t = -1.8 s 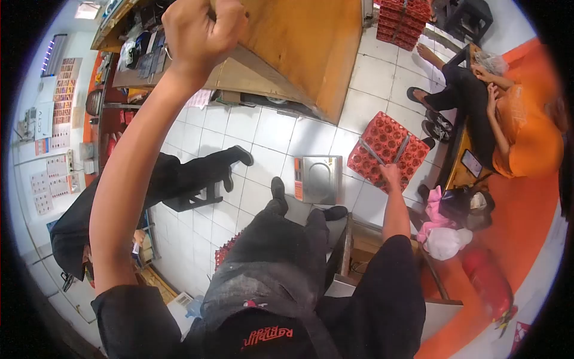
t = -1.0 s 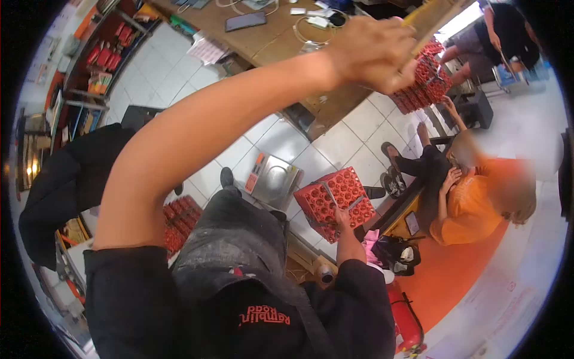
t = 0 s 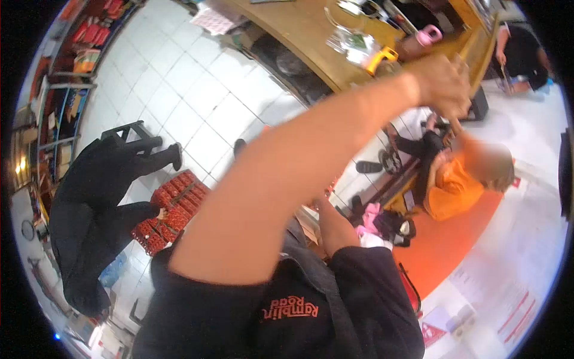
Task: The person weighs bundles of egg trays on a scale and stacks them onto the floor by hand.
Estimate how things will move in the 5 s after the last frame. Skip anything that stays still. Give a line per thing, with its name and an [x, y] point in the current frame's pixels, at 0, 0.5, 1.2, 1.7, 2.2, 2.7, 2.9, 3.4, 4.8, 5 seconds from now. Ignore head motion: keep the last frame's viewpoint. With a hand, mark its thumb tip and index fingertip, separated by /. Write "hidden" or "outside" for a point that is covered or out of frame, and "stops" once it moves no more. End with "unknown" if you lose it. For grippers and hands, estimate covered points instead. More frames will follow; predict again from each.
strapped bundle of red egg trays: [328, 189] [292, 159] [284, 164] stops
left hand: [461, 110]/[454, 90] [465, 118]/[462, 100] [469, 114]/[469, 94] [225, 161]/[228, 155] [209, 190]/[198, 174] [209, 191]/[198, 175] [210, 190]/[199, 174] [211, 187]/[202, 171] [216, 187]/[207, 171] [216, 187]/[207, 172]
right hand: [301, 177]/[303, 182] [282, 171]/[288, 178] [275, 181]/[281, 188] [272, 178]/[277, 178] [267, 181]/[278, 175] [263, 206]/[277, 203] [247, 216]/[261, 219] [254, 212]/[272, 222] stops

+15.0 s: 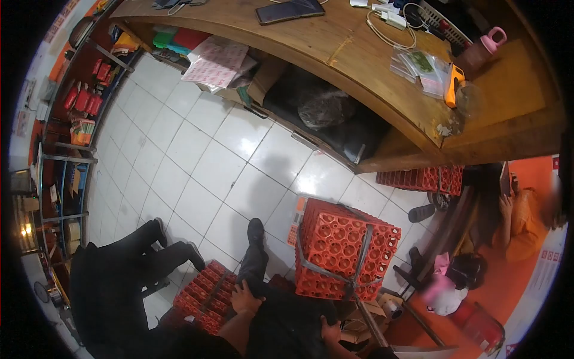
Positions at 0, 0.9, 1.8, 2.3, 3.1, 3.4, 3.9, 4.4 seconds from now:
left hand: [265, 299]/[242, 281] [260, 297]/[240, 279] [251, 299]/[231, 281] [256, 297]/[235, 278] [258, 297]/[237, 279] [257, 299]/[235, 281] [250, 300]/[228, 284] [230, 301]/[210, 284]
right hand: [323, 318]/[337, 322] [320, 316]/[337, 320] [313, 316]/[326, 323] [317, 315]/[334, 320] [319, 313]/[335, 318] [320, 312]/[337, 316] [316, 309]/[335, 312] [311, 306]/[323, 306]

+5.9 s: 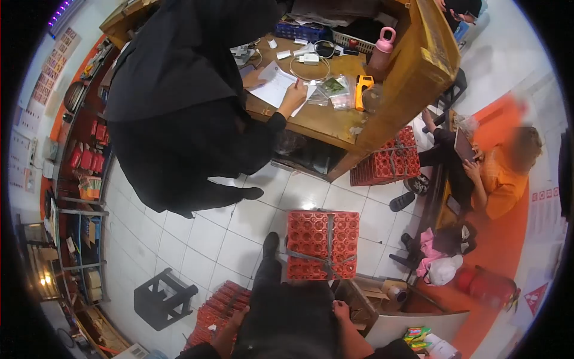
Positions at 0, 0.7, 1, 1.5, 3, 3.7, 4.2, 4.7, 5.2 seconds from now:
left hand: [249, 305]/[253, 310] [227, 284]/[228, 286] [229, 279]/[231, 287] [238, 279]/[234, 284] [236, 278]/[230, 279] [246, 289]/[242, 288] [253, 285]/[247, 284] [251, 281]/[246, 283] [246, 276]/[238, 277]
right hand: [333, 300]/[335, 301] [291, 297]/[297, 300] [285, 300]/[294, 305] [283, 301]/[291, 304] [290, 300]/[295, 302] [300, 252]/[303, 255] [363, 206]/[361, 207] [411, 9]/[418, 1] [417, 14]/[425, 8]

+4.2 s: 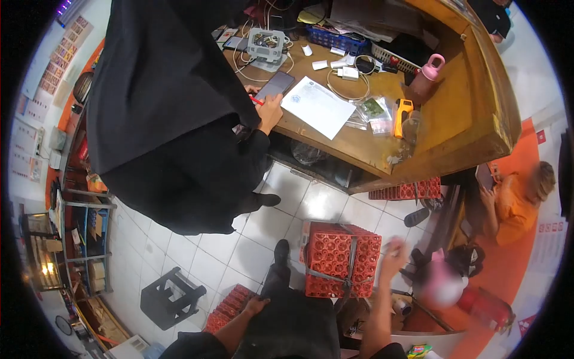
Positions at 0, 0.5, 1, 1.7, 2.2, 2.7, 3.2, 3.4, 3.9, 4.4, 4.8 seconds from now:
strapped bundle of red egg trays: [341, 260] [341, 260] [341, 260] [341, 260] [341, 260] [341, 260] [341, 260] [345, 258] [347, 259] [336, 260] [337, 278]
left hand: [270, 299]/[262, 296] [269, 296]/[263, 296] [265, 292]/[256, 291] [267, 287]/[259, 284] [375, 214]/[375, 204] [386, 158]/[385, 156] [392, 162]/[395, 152] [393, 160]/[397, 149] [393, 160]/[397, 149] [379, 168]/[375, 160] [390, 160]/[392, 149]
right hand: [394, 241]/[392, 241] [483, 59]/[487, 47] [484, 62]/[489, 53] [496, 70]/[489, 56] [493, 67]/[489, 57] [389, 242]/[389, 239] [341, 275]/[347, 265] [344, 287]/[350, 278] [333, 284]/[336, 282] [331, 286]/[336, 285] [323, 301]/[330, 300]

